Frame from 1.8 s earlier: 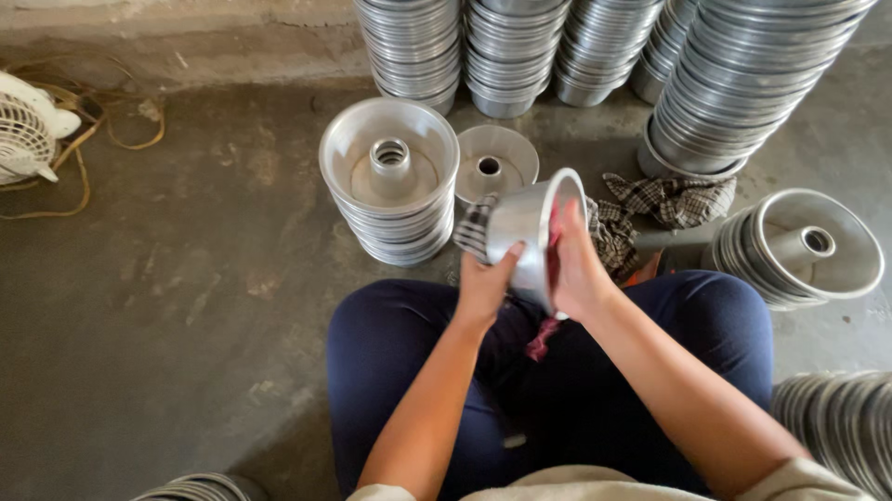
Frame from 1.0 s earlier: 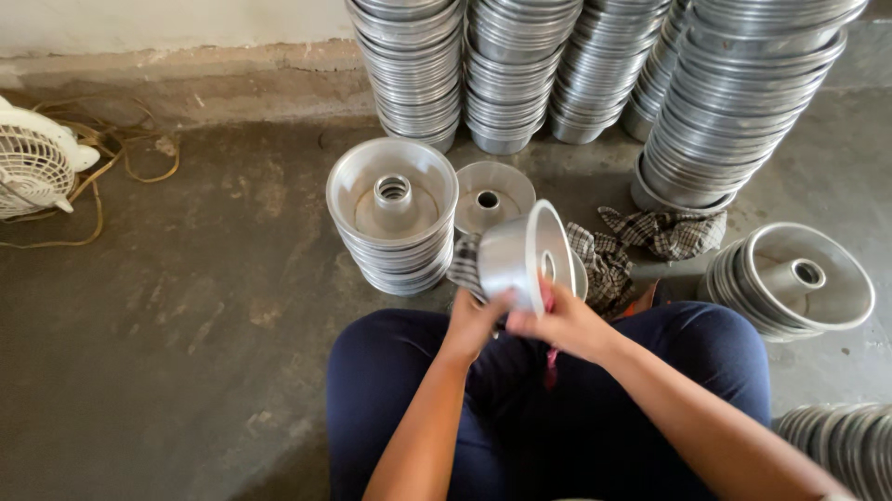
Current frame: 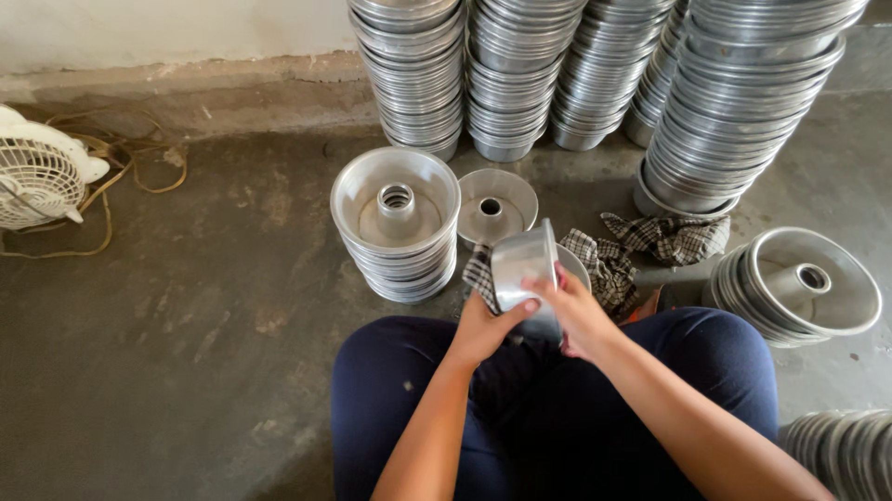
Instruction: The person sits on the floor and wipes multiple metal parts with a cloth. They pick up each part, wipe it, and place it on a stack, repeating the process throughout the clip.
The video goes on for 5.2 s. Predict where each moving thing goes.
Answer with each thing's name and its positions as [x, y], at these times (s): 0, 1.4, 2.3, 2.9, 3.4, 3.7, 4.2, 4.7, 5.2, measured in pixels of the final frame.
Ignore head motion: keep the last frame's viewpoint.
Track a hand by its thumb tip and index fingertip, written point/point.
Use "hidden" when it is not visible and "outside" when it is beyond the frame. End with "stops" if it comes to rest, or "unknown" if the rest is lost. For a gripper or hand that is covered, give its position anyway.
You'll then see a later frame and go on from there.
aluminum tube cake pan: [527, 273] [513, 278] [519, 266] [516, 260] [512, 263] [500, 279] [522, 280] [803, 205] [782, 283]
black and white checkered cloth: [479, 274] [455, 271] [470, 268] [465, 268] [462, 262] [445, 261] [454, 259] [486, 288] [487, 293]
red cloth: [563, 338] hidden [555, 315] [545, 280] [540, 282] [537, 274] [597, 282] [780, 298] [814, 324]
left hand: [529, 306]/[516, 274] [485, 275]/[489, 270] [517, 295]/[503, 267] [509, 292]/[499, 266] [508, 286]/[497, 264] [474, 269]/[470, 261] [448, 260]/[481, 252] stops
right hand: [529, 283]/[520, 270] [508, 323]/[508, 310] [511, 282]/[508, 263] [511, 305]/[506, 271] [504, 307]/[503, 275] [524, 320]/[504, 301] [578, 271]/[579, 249] [808, 267]/[824, 264] [861, 305]/[862, 309]

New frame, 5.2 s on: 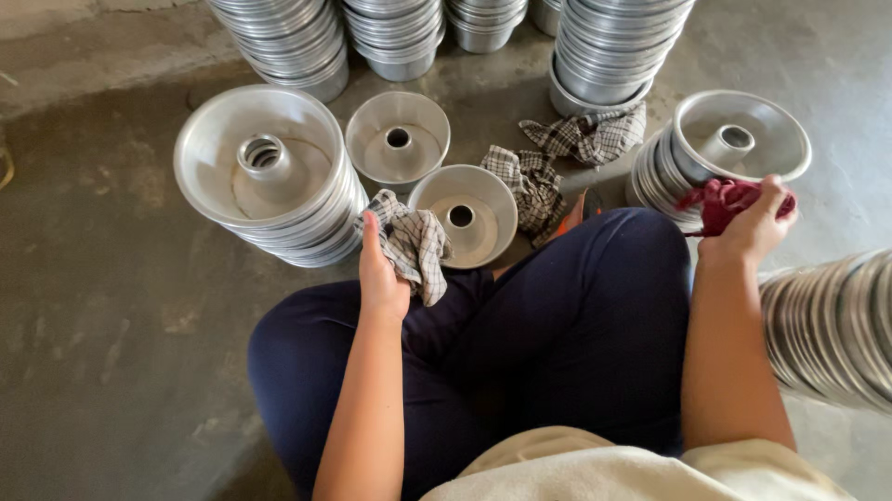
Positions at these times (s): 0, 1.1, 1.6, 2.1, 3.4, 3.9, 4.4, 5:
aluminum tube cake pan: [261, 154] [277, 157] [274, 147] [272, 144] [288, 143] [277, 116] [453, 133] [456, 128]
black and white checkered cloth: [410, 244] [307, 254] [284, 237] [284, 244] [241, 232] [248, 214] [427, 258] [397, 218]
red cloth: [732, 205] [396, 176] [379, 187] [373, 232] [392, 158] [384, 153] [515, 155] [514, 156]
left hand: [364, 218]/[390, 204] [305, 226]/[315, 230] [294, 212]/[268, 217] [311, 203]/[283, 221] [235, 149]/[206, 145] [178, 102]/[176, 105] [422, 203]/[416, 208] [336, 220]/[359, 194]
right hand: [771, 177]/[773, 181] [352, 146]/[367, 147] [347, 141]/[354, 144] [336, 218]/[319, 189] [350, 128]/[373, 123] [348, 111]/[346, 85] [512, 146]/[512, 137] [512, 150]/[517, 141]

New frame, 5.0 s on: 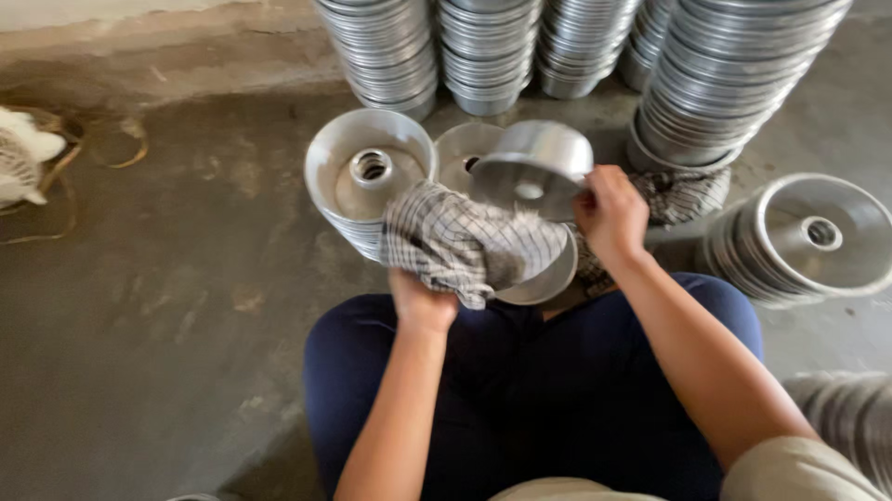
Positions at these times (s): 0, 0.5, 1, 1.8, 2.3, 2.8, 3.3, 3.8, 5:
aluminum tube cake pan: [532, 170] [536, 208] [520, 259] [507, 257] [516, 250] [523, 243] [522, 249] stops
black and white checkered cloth: [460, 244] [462, 264] [467, 268] [469, 266] [471, 266] [480, 257] [494, 257] [502, 255] [477, 250]
red cloth: [584, 203] [594, 276] [523, 240] [532, 281] [516, 255] [525, 252] [544, 241] [552, 229] [509, 290]
left hand: [405, 236]/[430, 216] [451, 253]/[469, 243] [487, 285]/[474, 260] [480, 262]/[468, 244] [472, 266]/[465, 248] [490, 256]/[486, 237] [501, 264]/[493, 236] [512, 268]/[496, 233] [481, 255]/[480, 224]
right hand: [583, 198]/[590, 190] [580, 223]/[575, 208] [519, 296]/[511, 287] [533, 232]/[513, 247] [482, 253]/[486, 239] [490, 241]/[495, 211] [521, 233]/[518, 229] [538, 218]/[531, 231] [487, 317]/[492, 308]

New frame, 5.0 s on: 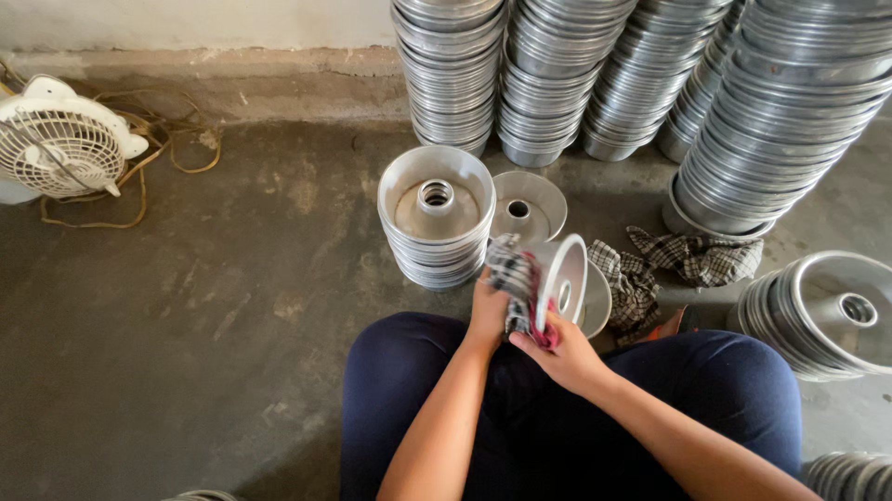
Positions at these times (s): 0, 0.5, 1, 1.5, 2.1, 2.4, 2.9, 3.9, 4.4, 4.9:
aluminum tube cake pan: [551, 285] [562, 279] [559, 293] [571, 274] [561, 281] [553, 279] [563, 284] [560, 288] [567, 284] [543, 273]
black and white checkered cloth: [513, 278] [539, 291] [523, 285] [536, 279] [529, 287] [527, 287] [542, 286] [532, 283] [543, 288] [493, 276]
red cloth: [541, 320] [581, 310] [566, 272] [581, 254] [576, 279] [583, 266] [594, 272] [584, 294] [592, 290] [562, 312]
left hand: [517, 283]/[518, 254] [549, 287]/[531, 259] [525, 279]/[531, 252] [540, 286]/[533, 262] [533, 290]/[533, 266] [526, 291]/[516, 263] [544, 291]/[533, 261] [535, 278]/[535, 253] [549, 296]/[545, 259] [498, 259]/[500, 247]
right hand: [517, 343]/[522, 335] [562, 329]/[564, 325] [543, 295]/[531, 300] [564, 251]/[557, 250] [545, 288]/[543, 290] [571, 259]/[562, 264] [576, 244]/[561, 259] [582, 264]/[557, 262] [562, 269]/[553, 265] [570, 303]/[559, 306]

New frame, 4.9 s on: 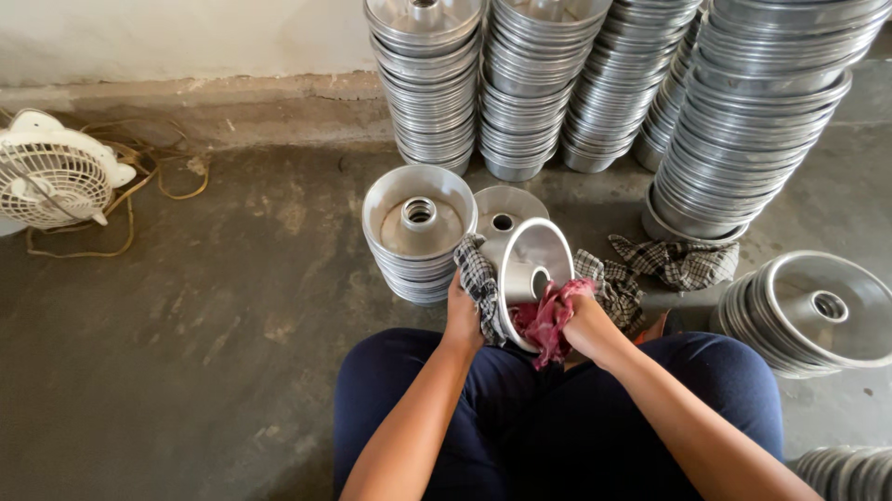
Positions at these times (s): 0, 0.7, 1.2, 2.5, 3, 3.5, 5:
aluminum tube cake pan: [528, 281] [541, 281] [531, 263] [542, 279] [798, 231] [852, 297] [830, 304]
black and white checkered cloth: [479, 285] [495, 299] [492, 313] [503, 301] [489, 297] [494, 301] [372, 243]
red cloth: [549, 319] [597, 305] [627, 273] [609, 281] [779, 318] [816, 361] [490, 225]
left hand: [483, 269]/[486, 258] [484, 274]/[494, 266] [474, 274]/[489, 256] [551, 338]/[550, 311] [472, 280]/[476, 270] [472, 278]/[481, 271] [392, 235]/[369, 226]
right hand: [556, 310]/[545, 313] [564, 301]/[568, 273] [570, 295]/[583, 272] [577, 272]/[592, 262] [824, 284]/[828, 291] [876, 346]/[872, 348] [471, 211]/[476, 194]

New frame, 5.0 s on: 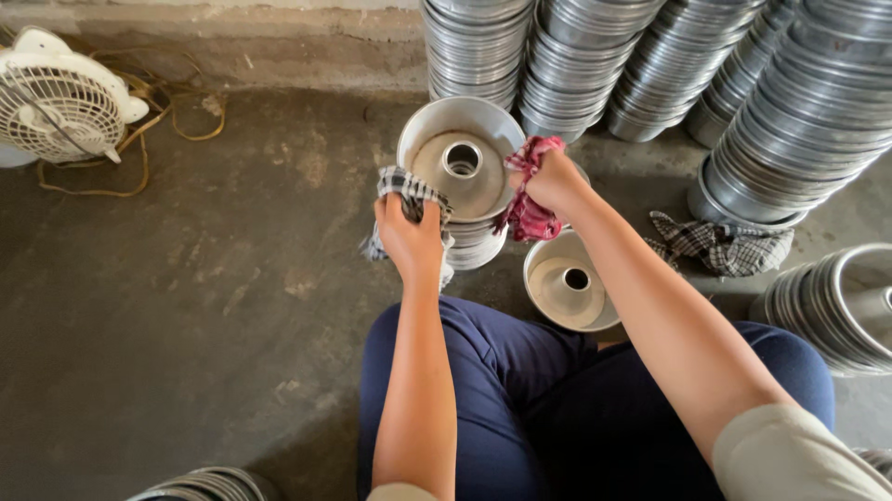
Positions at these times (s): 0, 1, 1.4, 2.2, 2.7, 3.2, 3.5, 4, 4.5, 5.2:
aluminum tube cake pan: [461, 160] [590, 211] [609, 221] [605, 257] [565, 264] [577, 287] [572, 281] [566, 285] stops
black and white checkered cloth: [408, 206] [502, 247] [507, 252] [528, 254] [538, 258] [544, 271] [543, 267] [539, 267] [533, 265] [534, 260]
red cloth: [531, 195] [661, 225] [674, 249] [571, 267] [612, 256] [614, 259] [615, 261] [609, 246] [618, 232] [592, 261]
left hand: [430, 198]/[406, 187] [481, 243]/[487, 225] [497, 260]/[504, 250] [542, 254]/[532, 228] [555, 259]/[526, 227] [576, 291]/[542, 243] [570, 280]/[542, 240] [562, 278]/[536, 241] [555, 269]/[532, 236] [550, 270]/[534, 237]
right hand: [513, 178]/[519, 160] [638, 239]/[642, 224] [664, 233]/[669, 229] [575, 300]/[567, 266] [553, 284]/[551, 273] [557, 279]/[557, 257] [557, 298]/[561, 270] [552, 306]/[559, 267] [555, 296]/[561, 267] [550, 297]/[554, 274]

